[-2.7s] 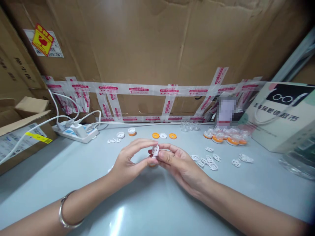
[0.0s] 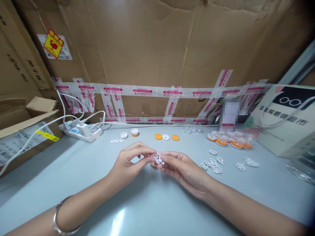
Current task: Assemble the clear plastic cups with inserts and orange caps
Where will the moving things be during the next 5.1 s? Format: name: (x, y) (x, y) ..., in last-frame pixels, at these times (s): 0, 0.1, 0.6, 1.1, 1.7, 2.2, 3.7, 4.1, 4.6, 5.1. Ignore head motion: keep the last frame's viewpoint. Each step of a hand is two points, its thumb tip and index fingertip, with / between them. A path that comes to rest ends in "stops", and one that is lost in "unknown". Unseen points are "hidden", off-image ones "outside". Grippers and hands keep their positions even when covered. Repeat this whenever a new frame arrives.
white plastic insert stem with basket: (159, 159) (159, 159) (157, 158) (157, 160) (155, 158) (155, 160) (156, 160) (148, 152) (153, 157) (155, 157)
white perforated basket flap: (155, 157) (155, 159) (153, 157) (154, 159) (152, 160) (152, 160) (155, 159) (147, 151) (153, 156) (155, 156)
left hand: (153, 158)/(158, 155) (154, 158)/(158, 157) (154, 158)/(156, 151) (151, 159)/(156, 157) (149, 163)/(154, 158) (153, 165)/(155, 159) (156, 163)/(159, 157) (151, 153)/(149, 152) (155, 158)/(155, 157) (157, 159)/(155, 161)
right hand: (161, 155)/(156, 158) (160, 155)/(156, 158) (160, 155)/(156, 158) (159, 156)/(155, 158) (159, 160)/(155, 157) (159, 162)/(154, 158) (158, 158)/(156, 164) (158, 162)/(159, 148) (154, 167)/(153, 159) (153, 166)/(154, 160)

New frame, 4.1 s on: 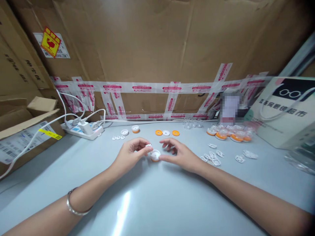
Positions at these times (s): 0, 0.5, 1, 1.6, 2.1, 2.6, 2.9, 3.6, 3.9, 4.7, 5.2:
white plastic insert stem with basket: (149, 147) (154, 152) (156, 152) (155, 153) (155, 151) (155, 150) (159, 148) (161, 146) (160, 145) (158, 143) (158, 147)
white perforated basket flap: (148, 146) (154, 151) (156, 151) (155, 152) (155, 151) (155, 149) (159, 147) (161, 145) (160, 144) (159, 141) (158, 146)
clear plastic cup: hidden hidden hidden hidden hidden (190, 123) (168, 130) (162, 143) (160, 143) (159, 142) (158, 146)
left hand: (152, 147)/(151, 147) (156, 152)/(156, 151) (158, 154)/(156, 155) (157, 154)/(158, 153) (158, 158)/(157, 149) (159, 159)/(158, 152) (163, 158)/(163, 150) (162, 158)/(158, 141) (160, 155)/(158, 142) (160, 155)/(156, 147) (160, 158)/(157, 153)
right hand: (159, 156)/(159, 143) (155, 161)/(154, 153) (155, 161)/(155, 155) (192, 121)/(190, 117) (188, 127)/(186, 120) (187, 123)/(185, 119) (173, 129)/(172, 123) (167, 140)/(163, 132) (163, 142)/(159, 137) (161, 144)/(161, 138) (159, 149)/(161, 144)

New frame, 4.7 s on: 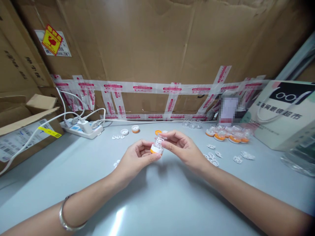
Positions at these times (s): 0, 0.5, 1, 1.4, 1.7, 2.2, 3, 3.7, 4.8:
white plastic insert stem with basket: (159, 142) (159, 146) (159, 149) (161, 147) (152, 138) (152, 139) (154, 140) (153, 140) (151, 144)
white perforated basket flap: (159, 141) (159, 145) (159, 148) (161, 146) (152, 137) (152, 138) (154, 139) (153, 139) (150, 144)
orange cap with white inner housing: (157, 151) (156, 154) (157, 157) (158, 156) (150, 145) (153, 147) (154, 148) (154, 148) (156, 150)
clear plastic cup: (159, 142) (159, 145) (160, 148) (162, 146) (152, 137) (152, 138) (154, 139) (153, 139) (149, 143)
left hand: (161, 154)/(156, 147) (161, 157)/(157, 152) (162, 160)/(158, 155) (163, 158)/(158, 153) (157, 147)/(151, 145) (156, 146)/(151, 145) (156, 148)/(149, 147) (157, 149)/(147, 147) (150, 147)/(151, 138)
right hand: (162, 143)/(162, 138) (160, 149)/(162, 144) (162, 150)/(161, 144) (161, 149)/(164, 143) (161, 143)/(157, 137) (158, 146)/(156, 143) (159, 151)/(159, 144) (157, 153)/(163, 145) (158, 150)/(152, 142)

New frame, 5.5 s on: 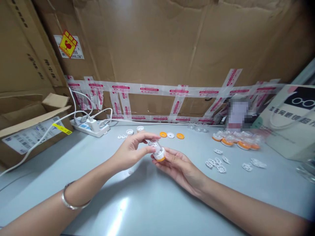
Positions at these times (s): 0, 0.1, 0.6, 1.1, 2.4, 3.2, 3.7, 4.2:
white plastic insert stem with basket: (156, 148) (157, 145) (161, 142) (161, 143) (157, 148) (211, 122) (240, 146) hidden
white perforated basket flap: (156, 147) (157, 145) (161, 142) (161, 142) (157, 147) (211, 121) hidden hidden
orange cap with white inner housing: (160, 156) (161, 154) (164, 151) (164, 151) (162, 155) (207, 129) (240, 150) hidden
clear plastic cup: (155, 146) (157, 143) (161, 140) (161, 141) (156, 147) (211, 120) (240, 145) hidden
left hand: (156, 148)/(160, 137) (158, 149)/(160, 131) (166, 151)/(169, 148) (166, 151)/(169, 147) (158, 146)/(160, 138) (151, 145)/(157, 135) (153, 146)/(159, 140) (127, 120)/(131, 114)
right hand: (164, 152)/(155, 148) (166, 150)/(157, 147) (168, 151)/(162, 142) (168, 151)/(162, 144) (165, 151)/(158, 151) (209, 128)/(208, 125) (239, 149)/(245, 148) unknown

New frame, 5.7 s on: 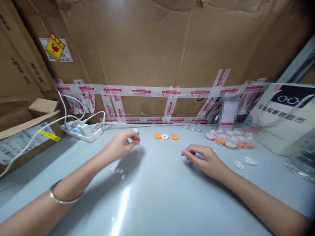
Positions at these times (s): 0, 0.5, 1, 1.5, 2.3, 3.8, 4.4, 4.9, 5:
orange cap: (174, 137) (174, 137) (174, 137) (174, 137) (172, 138) (161, 160) stops
left hand: (138, 142)/(138, 143) (165, 158)/(165, 158) (101, 148)/(101, 152) (97, 156)/(99, 156) (96, 156)/(98, 157) (97, 153)/(97, 155) (140, 163)/(142, 165) (157, 160)/(158, 162) (157, 161)/(158, 163)
right hand: (184, 152)/(184, 159) (183, 155)/(183, 163) (183, 154)/(182, 160) (181, 150)/(182, 154) (171, 142)/(169, 139) (166, 156)/(164, 149) (163, 164)/(161, 159) (160, 167)/(160, 161) (160, 167)/(160, 161)

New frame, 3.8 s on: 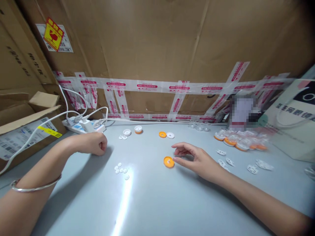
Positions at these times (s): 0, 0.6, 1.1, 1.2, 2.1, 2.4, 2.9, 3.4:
left hand: (100, 151)/(100, 154) (146, 164)/(148, 166) (164, 162)/(165, 164) (164, 162)/(165, 164) (161, 166)/(167, 166) (159, 165)/(169, 163) (161, 164)/(170, 161) (161, 166)/(169, 162)
right hand: (174, 158)/(172, 149) (171, 167)/(168, 160) (168, 169)/(167, 162) (168, 169)/(167, 162) (170, 168)/(168, 160) (169, 165)/(166, 161) stops

